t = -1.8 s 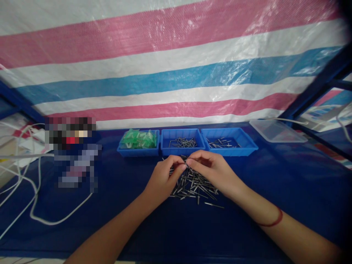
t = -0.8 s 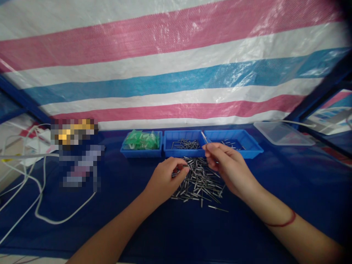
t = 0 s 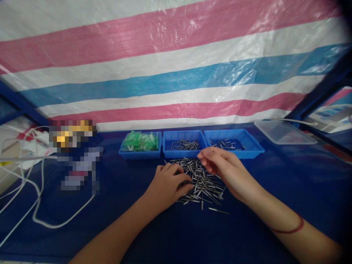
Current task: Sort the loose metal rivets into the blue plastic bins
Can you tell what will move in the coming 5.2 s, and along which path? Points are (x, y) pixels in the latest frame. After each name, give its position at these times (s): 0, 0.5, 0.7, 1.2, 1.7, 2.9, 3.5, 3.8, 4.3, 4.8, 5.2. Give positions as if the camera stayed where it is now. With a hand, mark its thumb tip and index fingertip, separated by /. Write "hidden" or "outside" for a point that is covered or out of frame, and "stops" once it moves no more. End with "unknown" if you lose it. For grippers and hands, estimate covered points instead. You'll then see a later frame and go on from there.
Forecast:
left hand: (192, 187)/(192, 183) (184, 173)/(185, 177) (182, 168)/(183, 173) (183, 166)/(184, 166) (183, 166)/(184, 165) (182, 174)/(186, 170) (180, 173)/(179, 171) (179, 170)/(178, 171) (184, 168)/(187, 170) (189, 171)/(189, 171) (189, 172)/(188, 172)
right hand: (203, 153)/(198, 159) (190, 172)/(189, 174) (190, 171)/(189, 173) (190, 169)/(189, 177) (188, 171)/(187, 173) (217, 144)/(214, 139) (203, 160)/(198, 158) (196, 167)/(193, 167) (191, 171)/(188, 164) (190, 167)/(189, 167) (191, 169)/(190, 169)

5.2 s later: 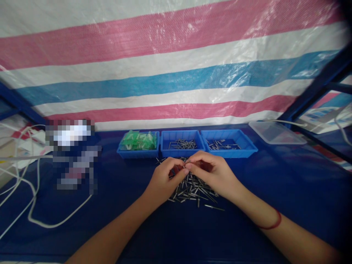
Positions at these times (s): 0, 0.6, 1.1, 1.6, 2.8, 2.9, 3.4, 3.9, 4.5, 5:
silver metal rivet: (184, 164) (207, 134) hidden hidden hidden hidden hidden hidden hidden hidden
silver metal rivet: hidden hidden hidden hidden (183, 161) (188, 150) hidden hidden hidden hidden
left hand: (186, 170)/(185, 170) (181, 166)/(182, 163) (178, 173)/(184, 169) (183, 170)/(182, 169) (184, 166)/(183, 166) (184, 167)/(184, 163) (180, 171)/(178, 169) (183, 171)/(180, 167) (178, 163)/(179, 165) (182, 165)/(184, 166)
right hand: (188, 167)/(187, 167) (210, 140)/(205, 144) (216, 138)/(210, 142) (199, 152)/(195, 156) (188, 163)/(187, 168) (195, 155)/(192, 161) (218, 139)/(213, 140) (200, 151)/(197, 156) (189, 167)/(183, 167) (185, 172)/(181, 172)

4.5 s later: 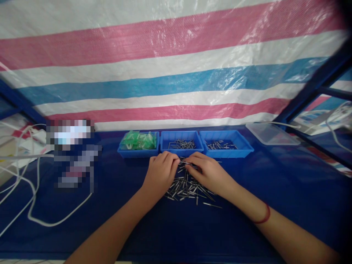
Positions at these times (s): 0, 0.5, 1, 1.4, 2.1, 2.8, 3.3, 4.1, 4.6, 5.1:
left hand: (177, 161)/(178, 164) (181, 164)/(183, 165) (180, 162)/(180, 162) (182, 165)/(183, 165) (172, 172)/(171, 171) (179, 160)/(180, 164) (181, 164)/(181, 164) (182, 165)/(183, 167) (172, 172)/(171, 171) (175, 168)/(174, 169)
right hand: (188, 166)/(182, 165) (184, 170)/(180, 170) (188, 162)/(187, 163) (188, 163)/(190, 164) (211, 142)/(209, 138) (183, 170)/(179, 168) (183, 169)/(180, 171) (188, 163)/(189, 165) (219, 136)/(219, 133) (196, 159)/(192, 157)

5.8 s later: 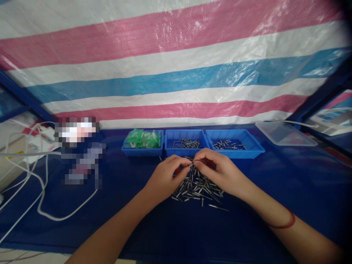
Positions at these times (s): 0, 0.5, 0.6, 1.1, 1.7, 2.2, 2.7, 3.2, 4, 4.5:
silver metal rivet: (192, 163) (190, 166) (189, 165) (194, 147) hidden hidden hidden hidden hidden hidden
left hand: (189, 169)/(191, 166) (194, 172)/(193, 171) (192, 170)/(191, 171) (188, 168)/(187, 163) (185, 171)/(181, 171) (182, 163)/(182, 166) (190, 167)/(189, 166) (188, 165)/(186, 163) (183, 174)/(181, 176) (180, 173)/(180, 173)
right hand: (196, 163)/(194, 167) (193, 165)/(193, 168) (193, 166)/(192, 168) (203, 151)/(201, 158) (231, 133)/(226, 135) (192, 163)/(193, 163) (194, 162)/(193, 165) (192, 165)/(191, 167) (208, 146)/(205, 151) (190, 175)/(188, 176)

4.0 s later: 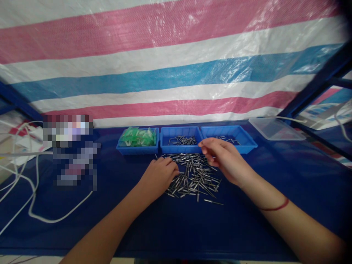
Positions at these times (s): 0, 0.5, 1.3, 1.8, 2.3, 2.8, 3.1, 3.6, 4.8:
left hand: (178, 172)/(176, 173) (175, 171)/(175, 171) (181, 163)/(179, 157) (180, 160)/(180, 160) (180, 161)/(182, 160) (171, 170)/(169, 171) (170, 178)/(168, 178) (179, 166)/(178, 166) (185, 166)/(185, 165)
right hand: (202, 143)/(200, 148) (185, 172)/(183, 173) (187, 162)/(186, 166) (185, 165)/(182, 167) (190, 161)/(188, 160) (219, 134)/(218, 131) (211, 139)/(213, 127) (185, 170)/(182, 167) (189, 162)/(189, 162)

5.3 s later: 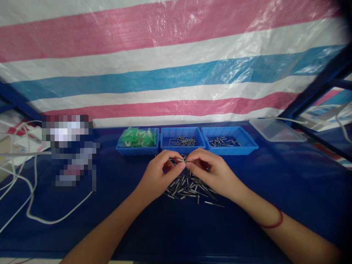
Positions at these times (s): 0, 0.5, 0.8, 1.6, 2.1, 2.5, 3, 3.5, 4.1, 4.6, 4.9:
silver metal rivet: hidden hidden hidden hidden hidden hidden hidden (181, 162) (185, 161) (180, 160) (198, 140)
left hand: (183, 165)/(181, 161) (169, 175)/(168, 174) (169, 175)/(168, 177) (183, 167)/(182, 165) (181, 165)/(180, 164) (180, 163)/(177, 159) (165, 174)/(164, 173) (178, 161)/(177, 162) (185, 167)/(184, 165) (182, 164)/(180, 162) (179, 167)/(179, 163)
right hand: (189, 163)/(188, 165) (228, 128)/(221, 133) (213, 137)/(208, 143) (189, 161)/(189, 163) (188, 164)/(186, 165) (189, 159)/(189, 164) (222, 129)/(217, 134) (186, 165)/(188, 165) (188, 162)/(190, 166) (186, 169)/(187, 172) (198, 150)/(200, 154)

